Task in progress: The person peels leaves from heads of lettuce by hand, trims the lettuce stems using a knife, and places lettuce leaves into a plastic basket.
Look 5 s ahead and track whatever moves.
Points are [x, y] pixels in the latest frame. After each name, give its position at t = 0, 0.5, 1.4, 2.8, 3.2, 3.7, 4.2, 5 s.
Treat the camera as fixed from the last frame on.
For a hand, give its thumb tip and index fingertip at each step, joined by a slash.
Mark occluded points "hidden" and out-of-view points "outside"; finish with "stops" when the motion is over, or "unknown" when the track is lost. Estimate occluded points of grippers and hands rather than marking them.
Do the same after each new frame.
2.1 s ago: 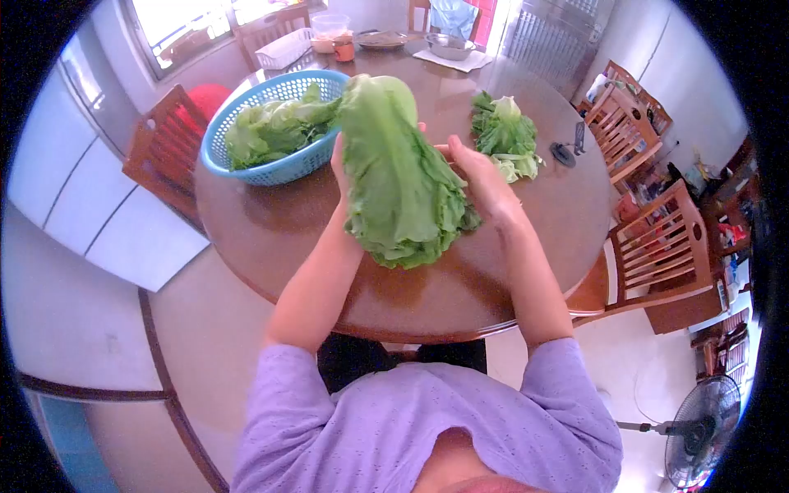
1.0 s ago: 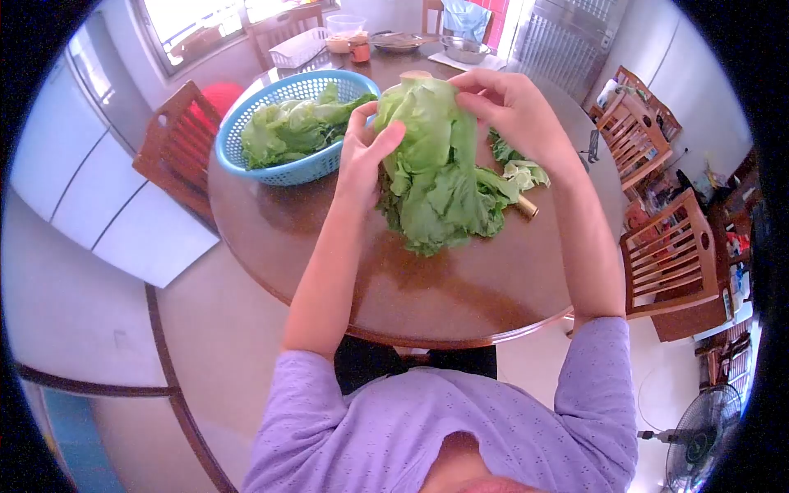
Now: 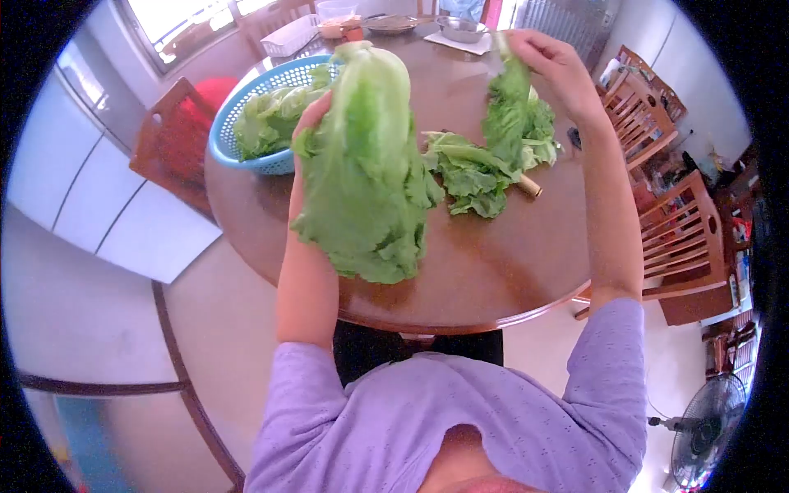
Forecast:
head of lettuce: [366, 166] [286, 173] [313, 210] [291, 199] stops
large dark green lettuce leaf: [508, 108] [479, 139] [490, 149] [496, 143] [454, 141] [454, 148] [458, 153] [453, 126]
left hand: [326, 96]/[366, 86] [269, 96]/[322, 84] [356, 187]/[352, 151] [511, 183]/[497, 132] [444, 124]/[449, 100] [424, 124]/[435, 100] [417, 126]/[430, 102] [430, 115]/[426, 82]
right hand: [516, 44]/[501, 40] [532, 97]/[510, 85] [544, 112]/[521, 99] [520, 115]/[506, 109] [522, 115]/[507, 103] [485, 133]/[470, 135] [496, 128]/[478, 130] [487, 142]/[473, 137]

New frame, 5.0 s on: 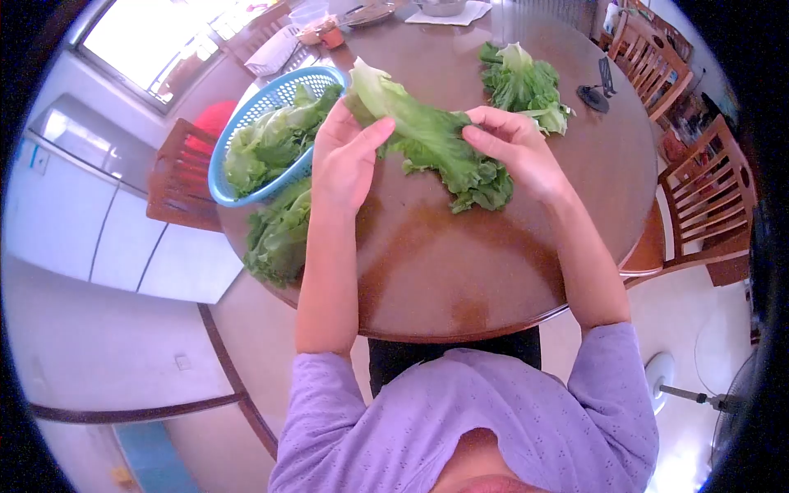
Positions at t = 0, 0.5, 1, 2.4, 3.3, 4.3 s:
head of lettuce: [284, 229] [284, 229] [284, 229] [284, 229] [284, 229] [308, 214]
large dark green lettuce leaf: [419, 126] [381, 122] [422, 171] [428, 249] [454, 188] [435, 211]
knife with wooden handle: hidden [533, 161] [538, 163] [510, 97] [519, 99] [411, 171]
left hand: [388, 122]/[376, 83] [390, 105]/[377, 79] [443, 129]/[438, 97] [404, 254]/[424, 216] [426, 194]/[442, 175] [347, 237]/[322, 185]
right hand: [465, 133]/[449, 131] [510, 92]/[507, 80] [526, 151]/[528, 138] [551, 118]/[538, 80] [551, 115]/[548, 79] [416, 183]/[410, 189]

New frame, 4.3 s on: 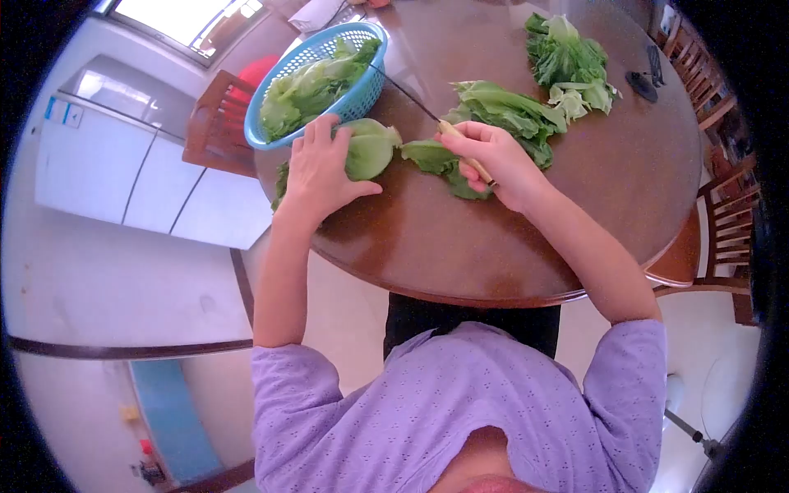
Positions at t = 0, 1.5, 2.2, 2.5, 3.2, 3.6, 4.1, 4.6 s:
head of lettuce: [338, 160] [362, 207] [362, 214] [359, 194] [359, 192] [360, 193] [362, 195] [365, 198]
knife with wooden handle: [434, 118] [444, 204] [443, 203] [445, 202] [431, 204] [425, 192] [421, 190] [416, 175]
left hand: [372, 184]/[350, 131] [385, 249]/[369, 179] [377, 245]/[332, 161] [353, 185]/[354, 134] [382, 191]/[365, 141] [386, 190]/[370, 141] [384, 189]/[371, 141] [388, 193]/[382, 146]
right hand: [443, 134]/[439, 141] [475, 251]/[466, 229] [482, 248]/[471, 222] [481, 248]/[468, 227] [463, 245]/[453, 237] [451, 228]/[451, 226] [448, 227]/[454, 226] [440, 208]/[451, 208]

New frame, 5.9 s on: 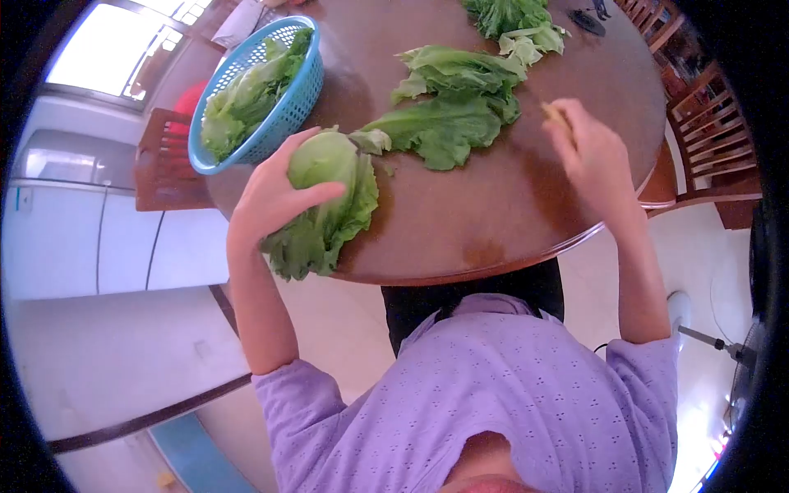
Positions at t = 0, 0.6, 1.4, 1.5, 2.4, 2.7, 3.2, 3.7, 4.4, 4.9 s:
head of lettuce: [318, 201] [290, 201] [198, 217] [198, 205] [354, 94] [340, 90] [342, 83] [417, 73] [484, 43] [507, 28]
knife with wooden handle: [545, 107] hidden hidden hidden [483, 74] [483, 74] hidden hidden hidden hidden
broad green lettuce leaf: hidden [346, 208] [344, 78] [355, 40] outside [264, 60] stops
light green lettuce leaf: hidden hidden hidden hidden hidden hidden hidden [361, 101] [340, 87] [345, 86]
left hand: [340, 187]/[320, 132] [298, 190]/[290, 136] [134, 271]/[139, 188] [125, 251]/[132, 165] [296, 68]/[334, 41] [280, 70]/[301, 45] [234, 79]/[284, 31] [317, 54]/[340, 38] [291, 74]/[316, 54] [291, 82]/[316, 61]
right hand: [551, 125]/[557, 117] [524, 106]/[519, 69] [363, 25]/[350, 12] outside unknown

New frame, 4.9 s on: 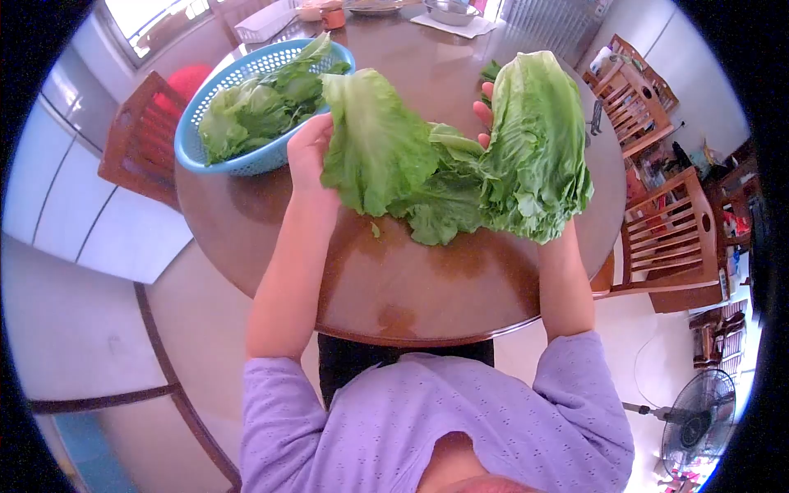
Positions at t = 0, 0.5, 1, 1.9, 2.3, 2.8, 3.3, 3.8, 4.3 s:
head of lettuce: [538, 145] [534, 145] [534, 158] [534, 214] [517, 212] stops
light green lettuce leaf: [375, 141] [366, 138] [357, 125] [382, 140] [395, 150] [401, 148] [404, 143] [379, 138] [380, 137]
left hand: [327, 114]/[358, 104] [317, 115]/[348, 100] [331, 106]/[341, 92] [377, 127]/[376, 107] [400, 141]/[391, 109] [405, 145]/[393, 108] [400, 132]/[387, 102] [368, 120]/[357, 99] [375, 124]/[363, 100]
right hand: [565, 109]/[515, 79] [568, 106]/[513, 80] [571, 111]/[508, 91] [559, 179]/[538, 168] [523, 173]/[529, 160] [469, 143]/[459, 117] [457, 104]/[451, 100] [446, 145]/[429, 131] [466, 127]/[473, 128]

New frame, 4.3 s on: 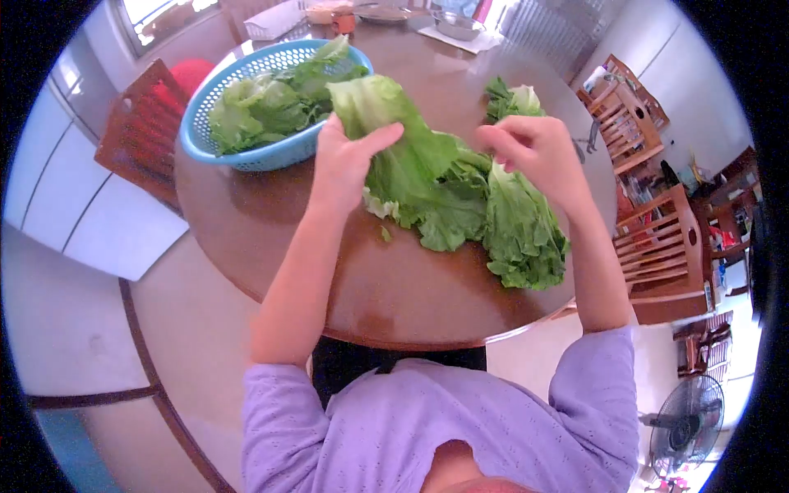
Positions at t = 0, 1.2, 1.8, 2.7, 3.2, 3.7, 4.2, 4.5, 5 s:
head of lettuce: [523, 222] [538, 236] [555, 235] [571, 196] [473, 100] [418, 134] [407, 128] stops
light green lettuce leaf: [394, 143] [236, 109] stops
lettuce leaf with brown spot: hidden hidden hidden hidden [511, 97] [505, 103] [568, 124] stops
left hand: [402, 130]/[389, 105] [496, 195]/[491, 180] [518, 225]/[518, 202] [531, 165]/[536, 162] [473, 148]/[420, 70] [354, 101]/[423, 98] [334, 102]/[398, 92] [334, 100]/[393, 91] [338, 99]/[392, 89]
right hand: [486, 140]/[490, 142] [528, 194]/[549, 158] [568, 228]/[567, 198] [597, 195]/[567, 151] [511, 91]/[504, 64] [541, 58]/[508, 37] [614, 86]/[577, 52] [609, 90]/[575, 51] [614, 92]/[580, 58]

